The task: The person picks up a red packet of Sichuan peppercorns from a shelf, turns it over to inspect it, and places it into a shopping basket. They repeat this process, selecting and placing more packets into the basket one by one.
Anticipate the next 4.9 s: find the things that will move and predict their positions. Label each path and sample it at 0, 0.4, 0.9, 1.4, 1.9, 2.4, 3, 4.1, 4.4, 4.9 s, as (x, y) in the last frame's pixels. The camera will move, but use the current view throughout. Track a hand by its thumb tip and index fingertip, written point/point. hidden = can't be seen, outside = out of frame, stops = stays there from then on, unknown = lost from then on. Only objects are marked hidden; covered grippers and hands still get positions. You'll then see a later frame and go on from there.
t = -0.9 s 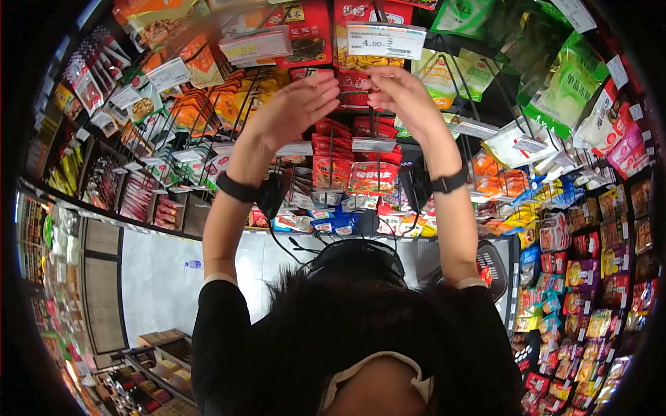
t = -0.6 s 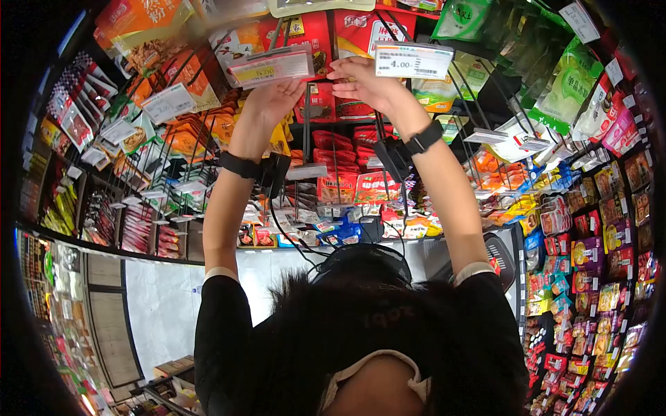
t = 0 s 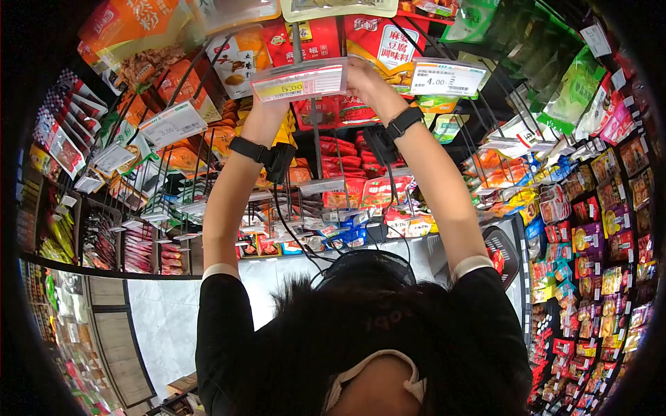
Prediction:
red Sichuan peppercorn packet: (304, 56) (306, 59) (310, 67) (313, 88) (330, 129) (377, 173) (484, 274) (519, 354) (533, 320) (502, 300)
left hand: (264, 64)/(279, 58) (258, 63)/(278, 58) (287, 78)/(284, 70) (285, 84)/(289, 72) (308, 136)/(308, 113) (358, 212)/(346, 180) (474, 304)/(472, 295) (508, 362)/(502, 360) (526, 324)/(522, 321) (502, 299)/(499, 296)
right hand: (333, 69)/(332, 67) (329, 73)/(337, 65) (329, 79)/(350, 64) (336, 91)/(339, 84) (361, 141)/(365, 125) (416, 213)/(414, 188) (494, 283)/(490, 272) (519, 355)/(519, 350) (532, 327)/(531, 323) (501, 307)/(500, 308)

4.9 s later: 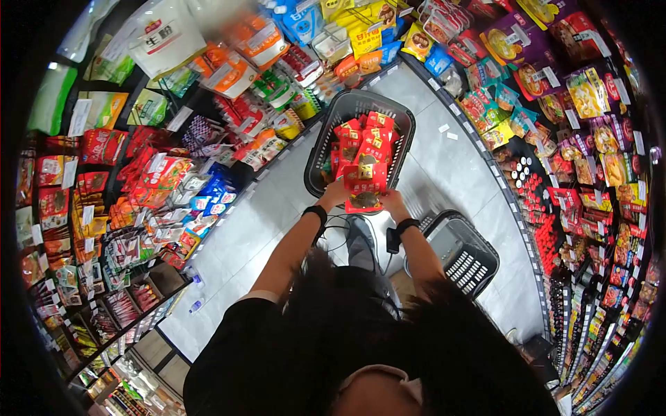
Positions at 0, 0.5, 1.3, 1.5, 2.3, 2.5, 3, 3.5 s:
red Sichuan peppercorn packet: (364, 187) (365, 171) (341, 185) (341, 185) hidden hidden hidden hidden
left hand: (352, 189)/(349, 187) (352, 178)/(350, 176) (294, 208)/(294, 201) (266, 251)/(263, 240) (210, 324)/(204, 320) (202, 315)/(198, 312) (119, 274)/(116, 267) (66, 248)/(67, 238)
right hand: (376, 195)/(380, 195) (376, 180)/(383, 181) (358, 208)/(362, 205) (332, 208)/(335, 202) (227, 254)/(229, 244) (218, 248)/(220, 239) (89, 239)/(90, 233) (68, 232)/(66, 229)

